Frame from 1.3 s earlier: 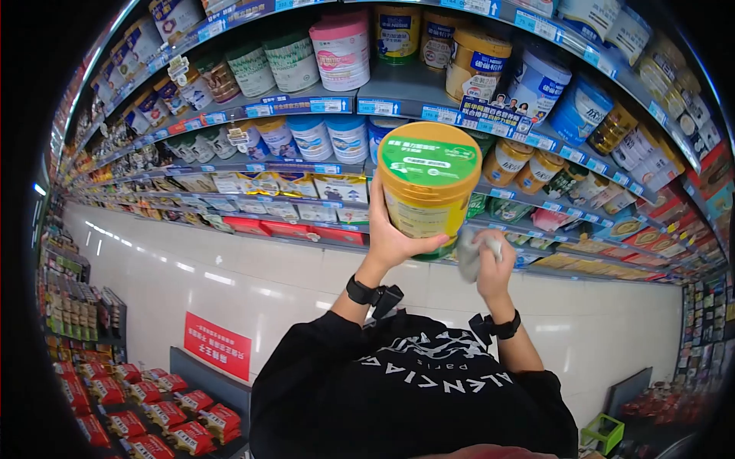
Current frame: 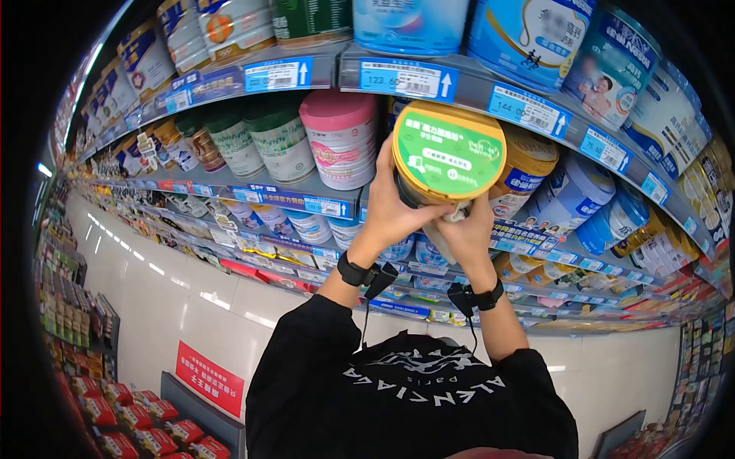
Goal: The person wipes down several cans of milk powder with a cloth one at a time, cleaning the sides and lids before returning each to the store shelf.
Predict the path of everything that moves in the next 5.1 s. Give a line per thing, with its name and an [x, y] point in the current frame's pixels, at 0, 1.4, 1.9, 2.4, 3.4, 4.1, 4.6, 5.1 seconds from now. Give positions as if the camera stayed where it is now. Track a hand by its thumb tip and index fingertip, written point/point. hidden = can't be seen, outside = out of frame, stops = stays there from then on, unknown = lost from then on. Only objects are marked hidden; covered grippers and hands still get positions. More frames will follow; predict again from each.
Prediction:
yellow milk powder can: [443, 161] [428, 150] stops
grey-white cloth: [446, 229] [471, 311] [454, 349] [464, 366] [352, 208] [333, 186] [320, 198] [321, 215]
left hand: [450, 209]/[397, 133] [431, 239]/[423, 222] [456, 307]/[452, 291] [420, 354]/[416, 343] [302, 204]/[298, 189] [316, 195]/[323, 183] [317, 208]/[325, 200] [309, 229]/[318, 221]
right hand: [433, 206]/[474, 162] [468, 289]/[480, 266] [449, 327]/[457, 310] [465, 346]/[475, 329] [355, 201]/[372, 193] [333, 204]/[374, 162] [317, 218]/[328, 187] [320, 231]/[330, 205]

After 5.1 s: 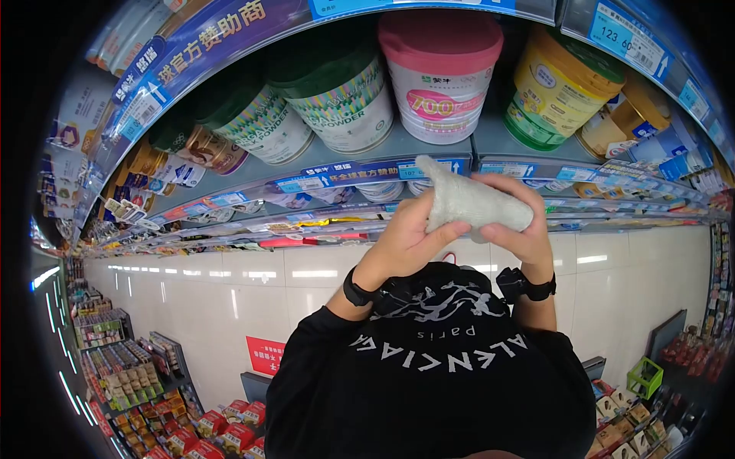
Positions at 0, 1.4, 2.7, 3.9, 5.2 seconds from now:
grey-white cloth: [473, 202] [536, 193] [482, 221] [552, 361] [557, 395]
white can with pink lid: [440, 78] [494, 97] [415, 208] [466, 303] [473, 316]
left hand: [466, 227]/[466, 208] [503, 168]/[402, 92] [350, 289]/[382, 209] [460, 401]/[467, 328] [495, 409]/[488, 355]
right hand: [482, 226]/[483, 185] [533, 166]/[541, 137] [474, 217]/[448, 196] [537, 382]/[553, 329] [547, 401]/[564, 390]

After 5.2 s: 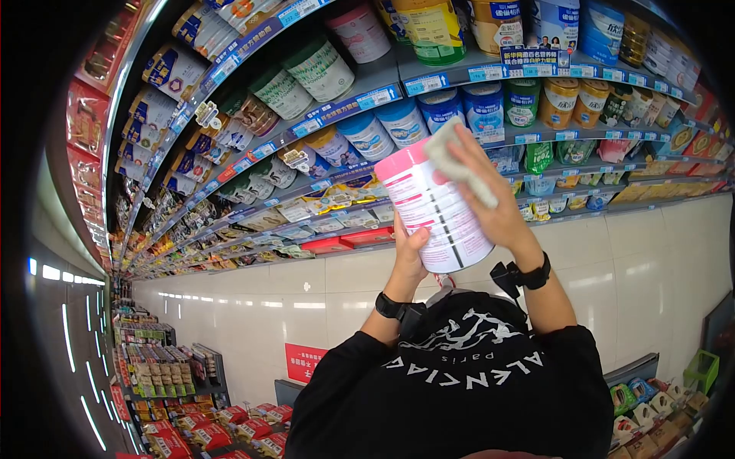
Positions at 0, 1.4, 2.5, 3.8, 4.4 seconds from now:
grey-white cloth: [457, 163] [474, 187] [480, 174] [429, 203] [495, 181]
white can with pink lid: [436, 207] [412, 201] [418, 179] [410, 191] [421, 196]
left hand: [423, 230]/[419, 191] [368, 229]/[382, 193] [373, 206]/[386, 176] [413, 234]/[400, 188] [379, 244]/[368, 185]
right hand: [459, 184]/[449, 144] [466, 205]/[447, 193] [474, 193]/[458, 173] [437, 229]/[429, 189] [488, 201]/[455, 189]

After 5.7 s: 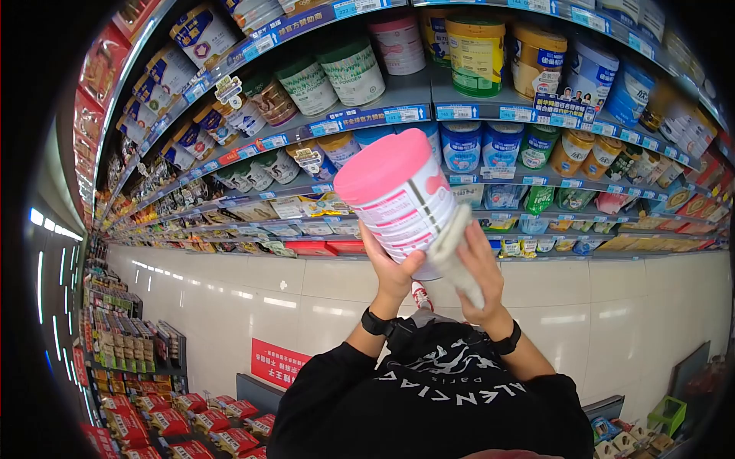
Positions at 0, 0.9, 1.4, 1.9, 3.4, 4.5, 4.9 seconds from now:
grey-white cloth: [455, 255] [462, 144] [471, 92] [477, 50] [375, 73] [383, 105] [291, 238]
white can with pink lid: [404, 204] [424, 135] [438, 83] [435, 72] [422, 58] stops
organic milk powder can with green lid: [353, 71] [353, 71] [353, 71] [353, 71] [347, 70] [333, 144] [328, 209]
left hand: [420, 252]/[372, 204] [405, 158]/[367, 113] [410, 98]/[371, 68] [424, 82]/[374, 66] [346, 87]/[319, 76] [309, 170]/[327, 148] [310, 239]/[325, 217]
right hand: [454, 278]/[460, 240] [444, 132]/[446, 122] [459, 83]/[449, 76] [456, 65]/[452, 56] [383, 62]/[377, 59] [384, 110]/[394, 96] [303, 259]/[282, 236]

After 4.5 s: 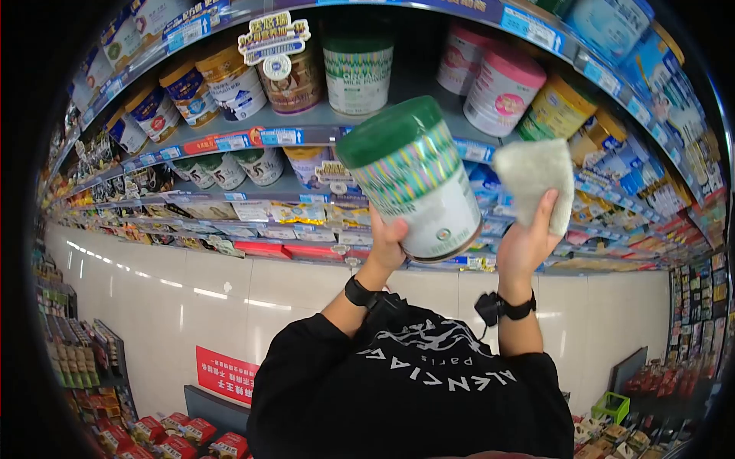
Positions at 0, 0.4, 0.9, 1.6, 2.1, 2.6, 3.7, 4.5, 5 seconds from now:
grey-white cloth: [536, 180] [401, 334] [423, 367] [389, 449] [413, 423] [396, 458] [374, 445] [435, 393] [383, 442]
organic milk powder can with green lid: [413, 180] [398, 269] [353, 360] [331, 390] [333, 391] [340, 407] [338, 364] [350, 382] [306, 363]
left hand: [400, 223]/[393, 178] [390, 314]/[389, 274] [333, 399]/[344, 334] [287, 428]/[338, 367] [281, 428]/[323, 369] [298, 431]/[321, 360] [299, 412]/[331, 349] [312, 448]/[291, 344] [291, 430]/[289, 345]
right hand: [546, 194]/[548, 174] [408, 353]/[397, 337] [411, 385]/[416, 348] outside/[385, 438] [410, 439]/[402, 405] outside/[394, 458] [370, 456]/[377, 440] [438, 410]/[412, 370] [367, 453]/[379, 430]

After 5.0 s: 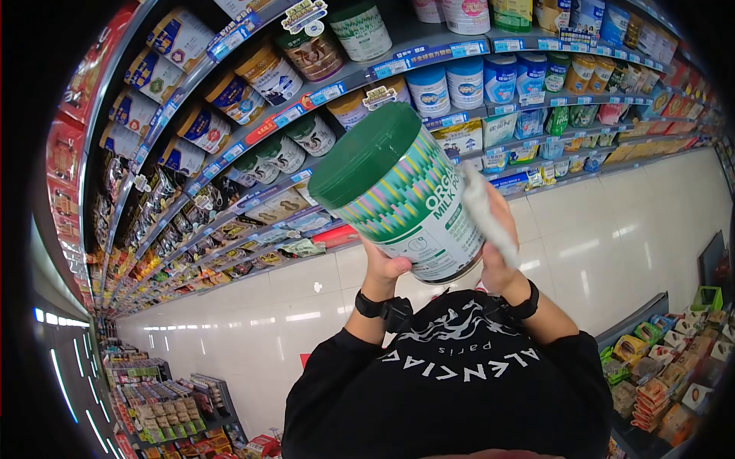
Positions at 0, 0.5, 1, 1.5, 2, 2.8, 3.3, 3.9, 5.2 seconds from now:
grey-white cloth: [489, 213] [523, 191] [490, 188] [480, 219] [476, 184] [504, 144] [507, 105] [493, 44] [439, 9]
organic milk powder can with green lid: [402, 195] [443, 173] [414, 193] [421, 188] [411, 207] [455, 146] [461, 103] [439, 17] outside
left hand: [401, 263]/[384, 196] [410, 221]/[375, 166] [391, 262]/[409, 202] [404, 248]/[400, 190] [375, 267]/[399, 213] [472, 180]/[408, 150] [475, 129]/[424, 96] [446, 46]/[401, 8] [408, 21]/[395, 9]
right hand: [481, 243]/[480, 196] [528, 207]/[505, 172] [498, 196]/[458, 183] [469, 254]/[474, 216] [472, 204]/[451, 184] [500, 158]/[488, 128] [494, 101]/[468, 96] [478, 39]/[483, 30] [439, 15]/[436, 1]

